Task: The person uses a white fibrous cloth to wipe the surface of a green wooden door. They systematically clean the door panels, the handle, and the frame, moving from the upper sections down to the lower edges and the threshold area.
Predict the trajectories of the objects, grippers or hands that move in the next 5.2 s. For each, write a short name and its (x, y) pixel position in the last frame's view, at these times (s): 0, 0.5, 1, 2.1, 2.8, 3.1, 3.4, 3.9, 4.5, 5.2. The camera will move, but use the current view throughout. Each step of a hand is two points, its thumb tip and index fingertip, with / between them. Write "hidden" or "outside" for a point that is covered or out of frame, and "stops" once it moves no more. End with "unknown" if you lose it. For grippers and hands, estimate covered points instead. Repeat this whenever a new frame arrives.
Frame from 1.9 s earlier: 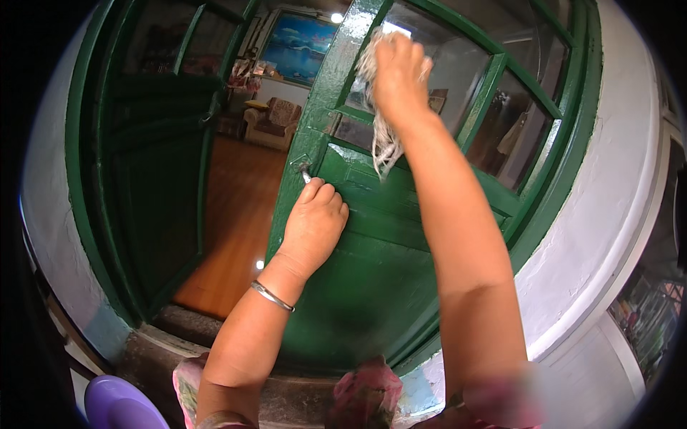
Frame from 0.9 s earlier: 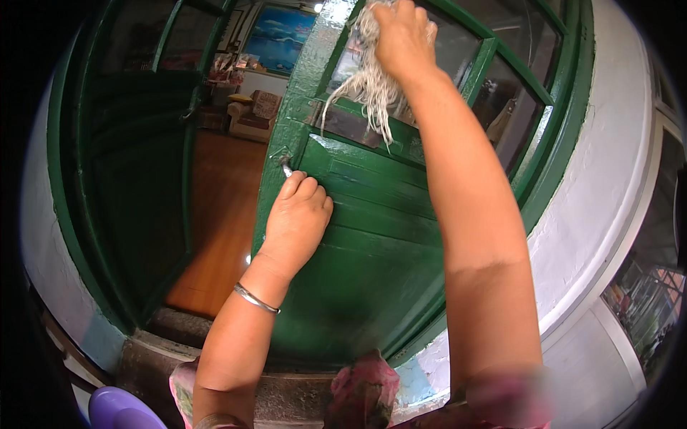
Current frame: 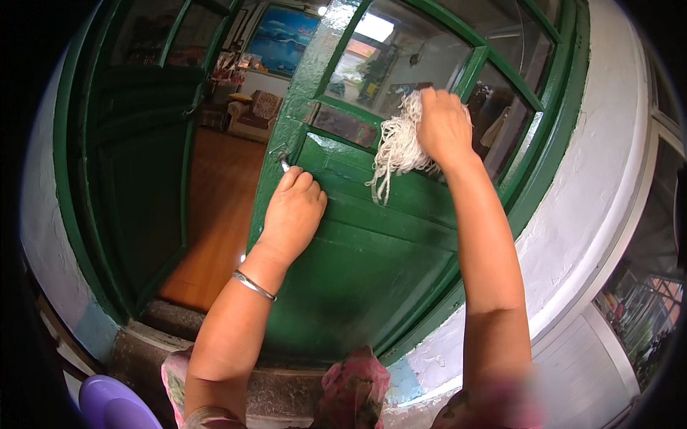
white stringy cloth: (406, 139) (460, 88) (420, 166) (428, 169) (519, 154) (494, 193) (498, 190) (517, 210) (433, 315) (514, 211)
green wooden door with glass panes and latch plate: (381, 193) (382, 188) (380, 185) (379, 196) (397, 194) (399, 196) (401, 198) (397, 202) (392, 202) (386, 200)
left hand: (313, 208)/(312, 201) (312, 211)/(312, 202) (310, 211)/(309, 202) (308, 211)/(309, 202) (304, 213)/(306, 204) (300, 211)/(303, 200) (304, 210)/(307, 199) (288, 204)/(292, 190) (292, 204)/(294, 188) (289, 198)/(292, 185)
right hand: (424, 115)/(429, 101) (476, 69)/(468, 51) (437, 146)/(427, 132) (423, 157)/(450, 140) (524, 139)/(520, 124) (499, 182)/(495, 173) (516, 173)/(517, 157) (524, 190)/(539, 185) (437, 310)/(453, 300) (528, 194)/(539, 188)

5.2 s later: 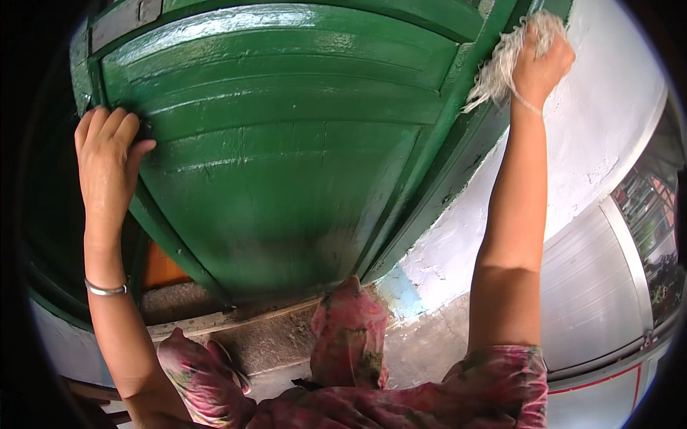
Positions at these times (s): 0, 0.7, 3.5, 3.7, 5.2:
white stringy cloth: (513, 56) (449, 223) (562, 109) (583, 95) (503, 181)
green wooden door with glass panes and latch plate: (284, 70) (291, 89) (327, 124) (323, 124) (331, 169)
left hand: (139, 139)/(129, 124) (149, 113)/(142, 98) (192, 72)/(198, 50) (179, 78)/(197, 52) (191, 284)/(194, 257)
right hand: (530, 31)/(548, 24) (450, 219)/(466, 203) (579, 115)/(574, 92) (569, 88)/(569, 60) (487, 172)/(517, 155)

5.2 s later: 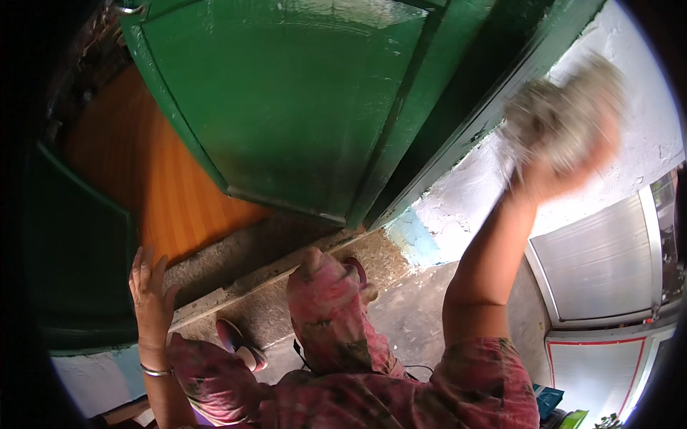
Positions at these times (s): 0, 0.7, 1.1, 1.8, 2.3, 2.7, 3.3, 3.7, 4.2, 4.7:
white stringy cloth: (558, 116) (437, 184) (586, 251) (421, 190) (442, 156) (426, 181) (451, 101) (389, 190) (397, 188) (380, 243)
left hand: (170, 290)/(162, 261) (192, 304)/(187, 277) (193, 303)/(185, 278) (186, 307)/(179, 284) (185, 303)/(178, 281) (184, 303)/(177, 281) (185, 307)/(179, 283) (185, 310)/(178, 286) stops
right hand: (533, 98)/(577, 79) (431, 178)/(455, 174) (555, 193)/(585, 186) (411, 190)/(427, 177) (445, 154)/(460, 143) (426, 179)/(442, 169) (457, 119)/(448, 97) (392, 201)/(389, 194) (400, 195)/(394, 187) (371, 245)/(370, 241)

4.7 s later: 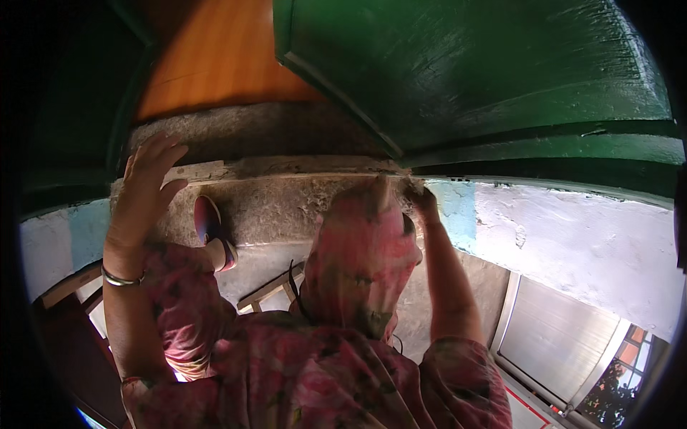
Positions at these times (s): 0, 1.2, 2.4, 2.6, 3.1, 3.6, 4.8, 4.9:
white stringy cloth: (415, 193) (450, 170) (475, 214) (469, 194) (407, 186) (439, 182) (429, 197) (437, 202)
left hand: (176, 183)/(182, 146) (180, 174)/(187, 140) (168, 176)/(175, 147) (163, 174)/(171, 144) (170, 171)/(180, 143) stops
right hand: (407, 190)/(406, 184) (448, 169)/(462, 167) (479, 217)/(487, 208) (462, 198)/(471, 194) (408, 186)/(410, 184) (439, 184)/(447, 175) (429, 201)/(437, 196) (441, 204)/(444, 199)

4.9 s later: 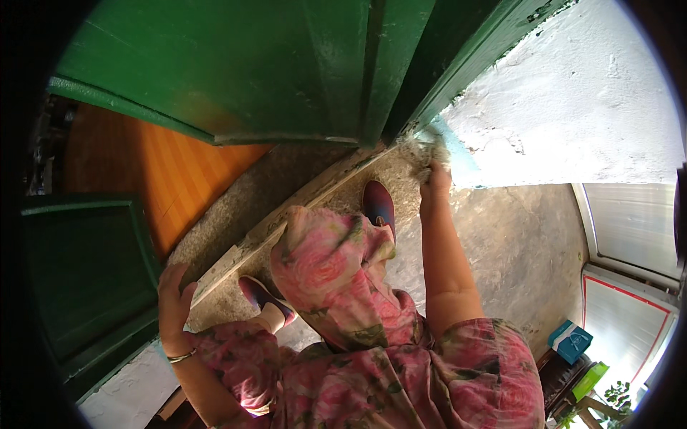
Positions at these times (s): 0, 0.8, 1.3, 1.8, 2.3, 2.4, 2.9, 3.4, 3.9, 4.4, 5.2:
white stringy cloth: (429, 156) (422, 161) (404, 161) (409, 139) (428, 141) (421, 164) (400, 147) (414, 138) hidden (430, 120) (471, 67)
right hand: (432, 155)/(435, 146) (427, 158)/(422, 149) (402, 169)/(402, 148) (398, 142)/(409, 133) (418, 137)/(424, 137) (413, 149)/(421, 145) (400, 140)/(411, 136) (408, 140)/(418, 133) unknown

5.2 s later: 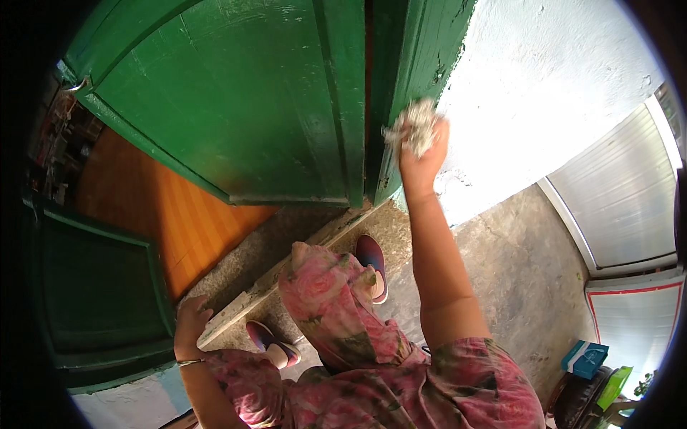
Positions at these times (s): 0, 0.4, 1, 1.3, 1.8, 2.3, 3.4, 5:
white stringy cloth: (414, 125) (418, 135) (435, 90) (422, 135) (581, 38) (411, 126) outside (381, 67)
right hand: (407, 131)/(413, 118) (407, 140)/(421, 124) (424, 98)/(440, 82) (417, 135)/(433, 126) outside (403, 132)/(414, 111) (398, 11)/outside (389, 81)/(367, 61)

